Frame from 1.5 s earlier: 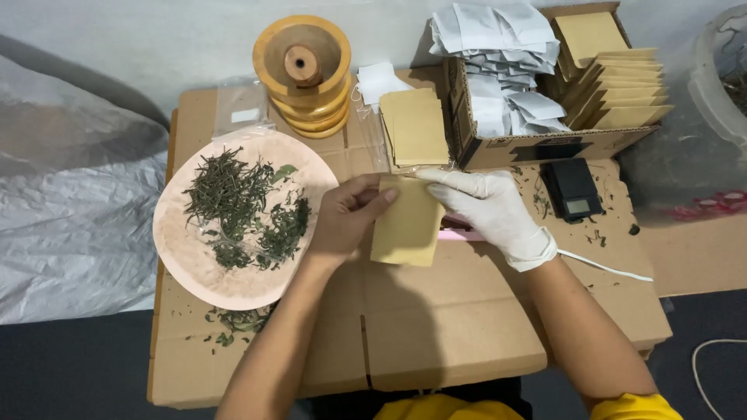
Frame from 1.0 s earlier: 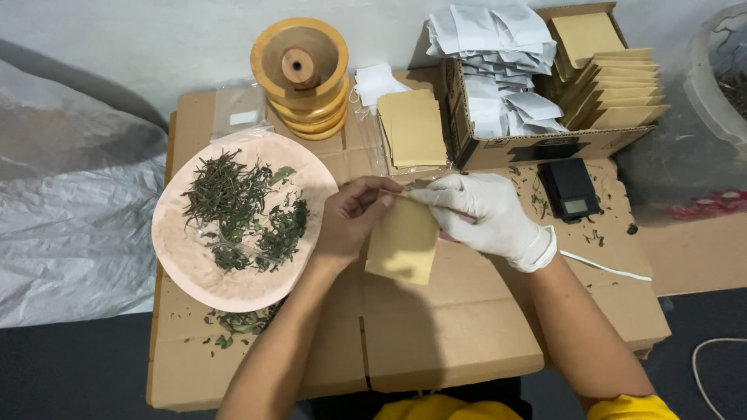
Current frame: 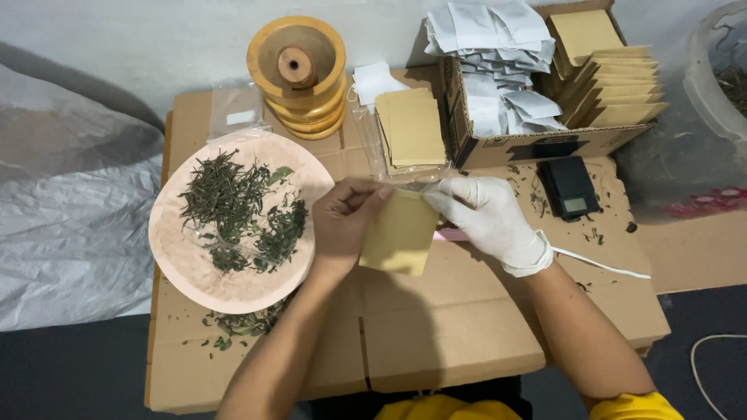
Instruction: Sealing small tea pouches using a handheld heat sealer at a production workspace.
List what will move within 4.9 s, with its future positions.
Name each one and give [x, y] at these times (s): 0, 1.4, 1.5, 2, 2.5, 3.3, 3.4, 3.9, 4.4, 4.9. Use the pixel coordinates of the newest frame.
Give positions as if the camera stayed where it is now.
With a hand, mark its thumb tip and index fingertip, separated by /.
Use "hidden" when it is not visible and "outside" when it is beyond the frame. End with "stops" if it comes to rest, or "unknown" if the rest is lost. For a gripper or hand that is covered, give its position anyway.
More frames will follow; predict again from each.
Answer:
kraft paper pouch: [398, 231] [379, 193] [392, 204] [404, 215] [396, 219] [382, 210] [384, 212] [397, 152] [392, 150] [390, 153]
pink handheld heat sealer: [455, 234] [451, 174] [452, 184] [462, 190] [452, 195] [451, 209] [448, 214] [459, 182] [444, 195] [437, 190]
left hand: [384, 189]/[380, 185] [374, 173]/[375, 174] [388, 185]/[384, 183] [398, 193]/[396, 190] [396, 187]/[390, 182] [381, 179]/[386, 177] [388, 189]/[390, 183] [417, 215]/[412, 209] [405, 191]/[400, 188] [407, 199]/[416, 216]
right hand: [428, 198]/[437, 218] [442, 182]/[433, 162] [426, 193]/[428, 158] [424, 202]/[440, 195] [425, 197]/[436, 194] [422, 216]/[447, 204] [411, 217]/[444, 209] [436, 178]/[446, 191] [417, 191]/[432, 211] [426, 190]/[428, 211]

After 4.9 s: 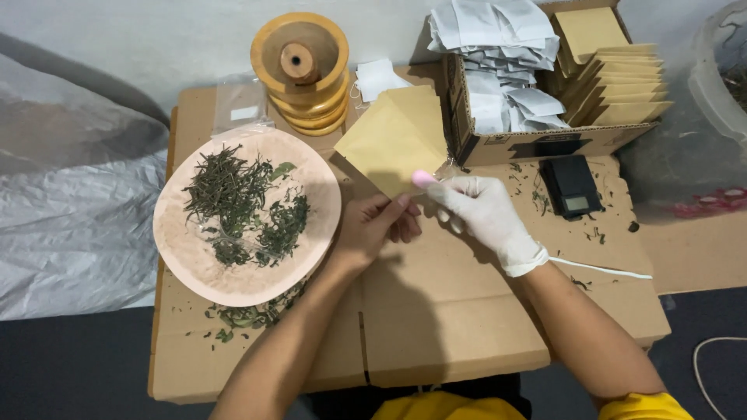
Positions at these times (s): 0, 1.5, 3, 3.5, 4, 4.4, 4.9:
kraft paper pouch: [390, 150] [393, 152] [373, 151] [398, 147] [376, 173] [370, 173] [367, 179]
pink handheld heat sealer: [434, 187] [435, 186] [451, 178] [465, 181] [453, 199] [452, 193] [456, 188]
left hand: [407, 196]/[416, 214] [409, 198]/[422, 213] [401, 195]/[416, 209] [425, 203]/[434, 220] [410, 199]/[422, 218] [406, 206]/[415, 224] [403, 214]/[413, 235]
right hand: [425, 188]/[427, 209] [429, 184]/[423, 197] [451, 177]/[442, 184] [439, 178]/[447, 164] [417, 197]/[426, 177] [419, 188]/[425, 170] [423, 176]/[435, 164]

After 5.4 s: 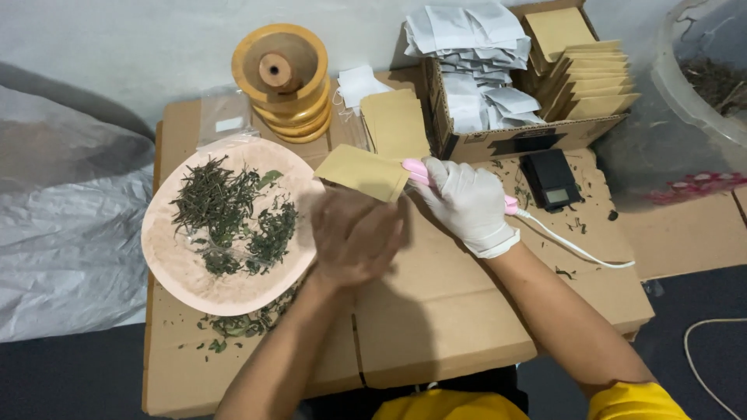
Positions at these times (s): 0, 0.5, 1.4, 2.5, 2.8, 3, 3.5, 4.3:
kraft paper pouch: [362, 173] [363, 191] [393, 217] [397, 217] [402, 222] [404, 222] [405, 226] [411, 208]
pink handheld heat sealer: [449, 184] [442, 190] [436, 192] [430, 198] [429, 200] [429, 199] [427, 203] [430, 208]
left hand: [394, 217]/[395, 205] [381, 204]/[389, 202] [386, 191]/[382, 184] [404, 205]/[402, 187] [405, 204]/[404, 189] [402, 207]/[405, 190] [411, 208]/[416, 191] [398, 217]/[404, 197]
right hand: [418, 172]/[431, 163] [408, 184]/[422, 174] [413, 206]/[421, 181] [398, 210]/[415, 185] [396, 209]/[418, 188] [398, 210]/[421, 188] [404, 213]/[427, 190] [400, 234]/[421, 187]

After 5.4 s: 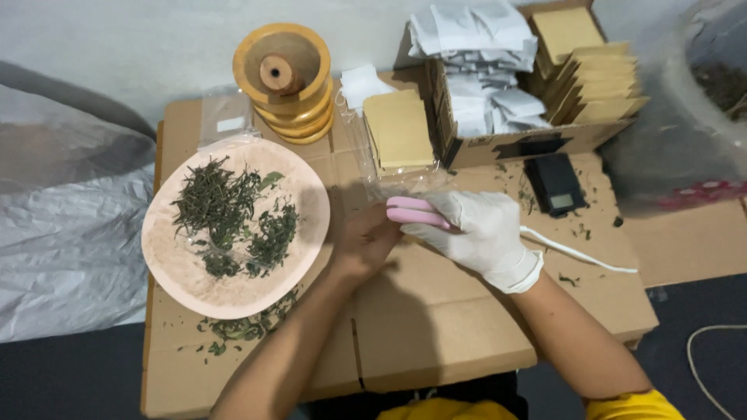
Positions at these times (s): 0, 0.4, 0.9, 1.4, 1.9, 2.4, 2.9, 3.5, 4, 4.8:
kraft paper pouch: [407, 233] [405, 233] [407, 233] [401, 238] [391, 233] [365, 218] [357, 201] [384, 192] [369, 177] [377, 153]
pink handheld heat sealer: [431, 215] [440, 212] [440, 206] [431, 209] [435, 215] [440, 208] [455, 185] [452, 185] [436, 202] [421, 198]
left hand: [400, 217]/[410, 208] [400, 217]/[404, 208] [403, 211]/[403, 211] [400, 214]/[403, 212] [391, 216]/[395, 209] [347, 201]/[347, 202] [344, 186]/[344, 188] [390, 212]/[385, 189] [350, 180]/[325, 151] [387, 193]/[394, 212]
right hand: [408, 220]/[424, 204] [401, 218]/[416, 201] [413, 214]/[427, 196] [403, 213]/[417, 204] [400, 219]/[415, 206] [408, 213]/[427, 208] [429, 197]/[438, 164] [425, 188]/[432, 176] [407, 206]/[415, 200] [408, 201]/[412, 218]

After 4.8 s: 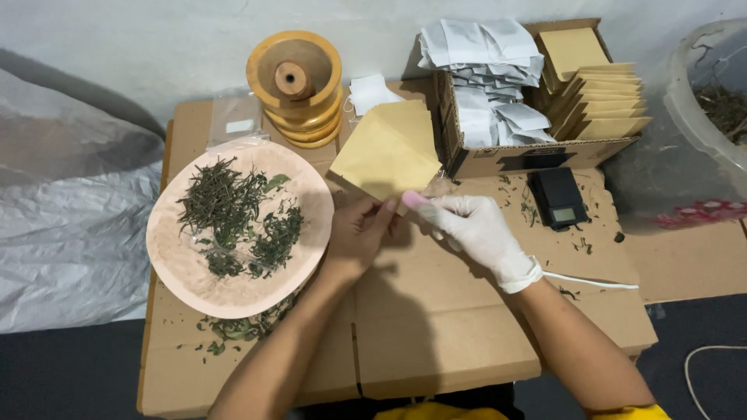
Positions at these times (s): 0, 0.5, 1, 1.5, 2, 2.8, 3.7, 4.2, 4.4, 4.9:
kraft paper pouch: [384, 160] [381, 161] [373, 168] [378, 171] [376, 181] [384, 184] [617, 117] [627, 110] [626, 115] [603, 122]
pink handheld heat sealer: [425, 207] [442, 187] [445, 183] [435, 192] [492, 175] [432, 241] stops
left hand: [392, 200]/[398, 219] [408, 212]/[411, 224] [400, 213]/[409, 226] [405, 217]/[409, 229] [400, 226]/[406, 239] [410, 222]/[415, 235] [589, 95]/[585, 90] [583, 123]/[591, 112] [579, 133]/[585, 128] [569, 137]/[571, 135]
right hand: [413, 208]/[416, 225] [438, 192]/[435, 206] [440, 188]/[434, 205] [423, 193]/[426, 214] [477, 144]/[470, 179] [410, 220]/[417, 212] [672, 93]/[682, 90] [657, 83]/[685, 90] [650, 89]/[687, 107] [630, 112]/[636, 127]

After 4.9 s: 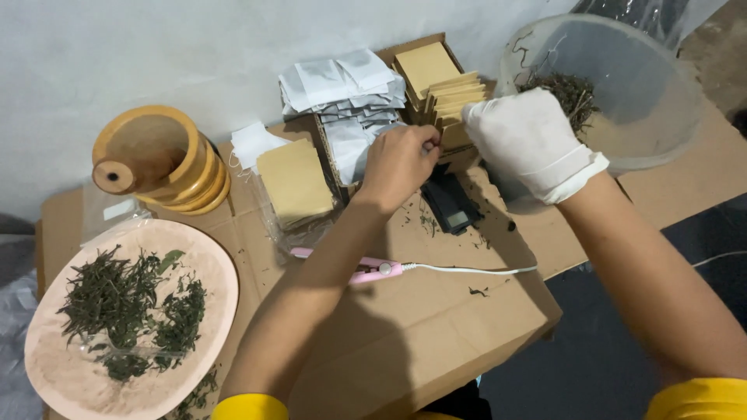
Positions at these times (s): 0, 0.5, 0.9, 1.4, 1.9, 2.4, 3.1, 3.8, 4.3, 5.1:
kraft paper pouch: [294, 182] [294, 182] [294, 182] [294, 182] [294, 182] [294, 182] [294, 182] [285, 186] [280, 220] [299, 230]
left hand: [437, 151]/[439, 148] [444, 143]/[448, 145] [433, 146]/[439, 158] [433, 143]/[440, 149] [441, 148]/[444, 149] [368, 124]/[375, 113] [278, 231]/[270, 210] [275, 237]/[274, 209] [256, 232]/[269, 224] [302, 249]/[279, 202]
right hand: [479, 120]/[487, 132] [500, 122]/[501, 129] [491, 130]/[491, 137] [489, 130]/[492, 137] [483, 130]/[487, 138] [430, 142]/[433, 138] [301, 229]/[292, 204] [296, 245]/[288, 227] [301, 253]/[302, 253] [300, 240]/[308, 229]

